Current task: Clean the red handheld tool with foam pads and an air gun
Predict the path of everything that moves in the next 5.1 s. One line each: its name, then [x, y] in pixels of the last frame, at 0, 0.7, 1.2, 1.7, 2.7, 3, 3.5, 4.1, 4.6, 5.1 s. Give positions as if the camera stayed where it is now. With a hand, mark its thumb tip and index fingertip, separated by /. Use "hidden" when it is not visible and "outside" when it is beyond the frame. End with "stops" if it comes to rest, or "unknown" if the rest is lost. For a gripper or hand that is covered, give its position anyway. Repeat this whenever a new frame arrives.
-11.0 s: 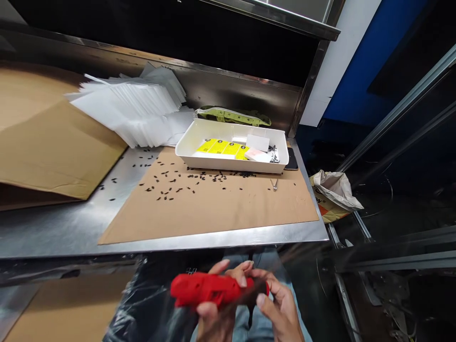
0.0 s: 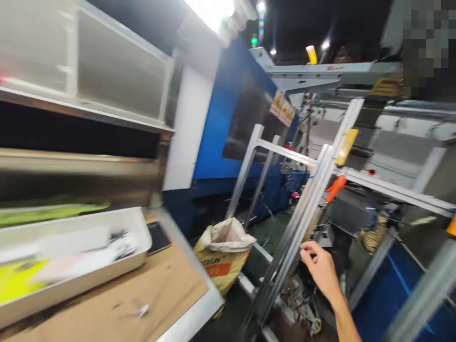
pink-stained white foam pad: [68, 266] [68, 266] [74, 242] [169, 299] outside [126, 338] [132, 335] [136, 323] [156, 293] [168, 294]
right hand: [306, 251]/[303, 249] [117, 301]/[111, 294] [92, 259]/[92, 236] [159, 331]/[163, 306] outside/[128, 328] [143, 341]/[153, 301] [146, 334]/[159, 301] [155, 313]/[160, 297] [163, 304]/[166, 296] [173, 304]/[178, 287]

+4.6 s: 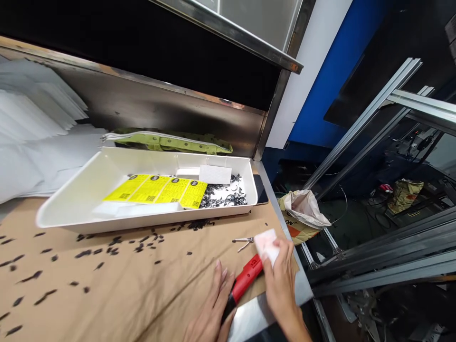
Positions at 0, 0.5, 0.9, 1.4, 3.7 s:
pink-stained white foam pad: [267, 246] [273, 250] [264, 249] [276, 255] [275, 262]
left hand: [226, 307]/[232, 274] [236, 307]/[233, 264] [239, 288]/[238, 274] [238, 292]/[236, 276] [233, 298]/[238, 282]
right hand: [269, 256]/[271, 248] [276, 258]/[277, 241] [271, 266]/[269, 247] [274, 261]/[270, 245] [274, 268]/[266, 255]

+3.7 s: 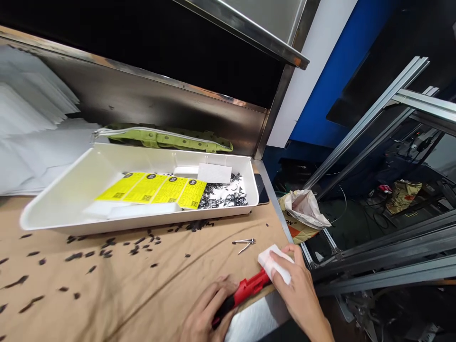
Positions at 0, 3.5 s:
red and black handheld tool: [246, 290] outside
pink-stained white foam pad: [276, 264] [237, 188]
left hand: [233, 303]/[238, 286] outside
right hand: [276, 271]/[267, 258] outside

